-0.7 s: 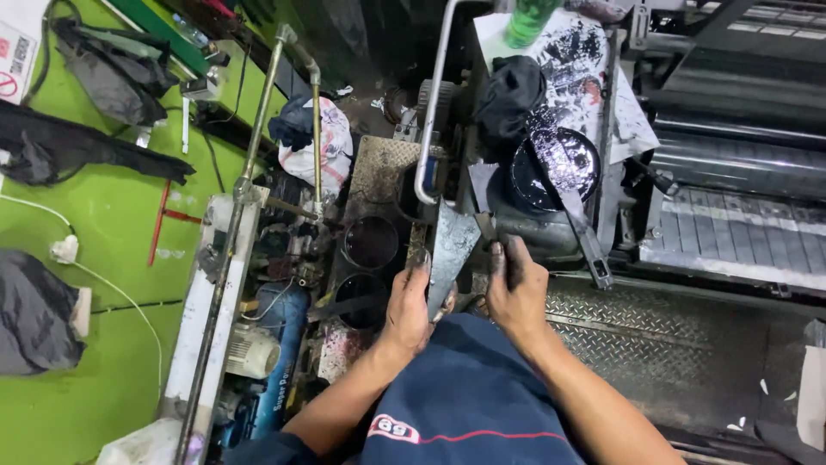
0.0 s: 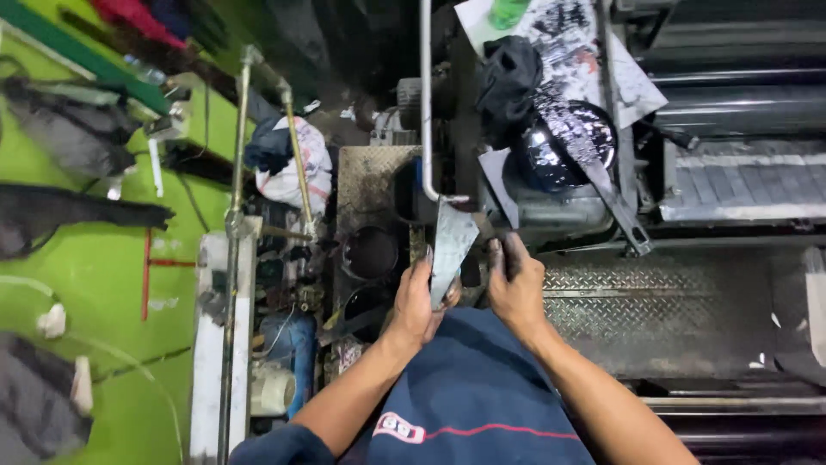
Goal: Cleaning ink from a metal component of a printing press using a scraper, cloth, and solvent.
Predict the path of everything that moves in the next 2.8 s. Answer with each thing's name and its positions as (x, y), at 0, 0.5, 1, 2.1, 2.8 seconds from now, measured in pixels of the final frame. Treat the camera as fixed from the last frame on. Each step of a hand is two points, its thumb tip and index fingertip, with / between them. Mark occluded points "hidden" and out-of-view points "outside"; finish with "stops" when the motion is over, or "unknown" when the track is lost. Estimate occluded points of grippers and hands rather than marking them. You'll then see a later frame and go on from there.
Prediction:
wide ink-stained metal scraper: (449, 251) (426, 237) (429, 237) (481, 209) (473, 220)
narrow dark putty knife: (499, 185) (499, 185) (497, 196) outside outside
small dark scraping piece: (487, 231) (514, 259) (525, 238) (738, 9) outside
left hand: (427, 257)/(443, 270) (408, 242)/(418, 268) (409, 235)/(425, 255) (462, 213)/(482, 230) (455, 227)/(465, 221)
right hand: (496, 245)/(488, 252) (501, 247)/(509, 254) (509, 237)/(522, 237) (708, 26)/(704, 37) (626, 12)/outside

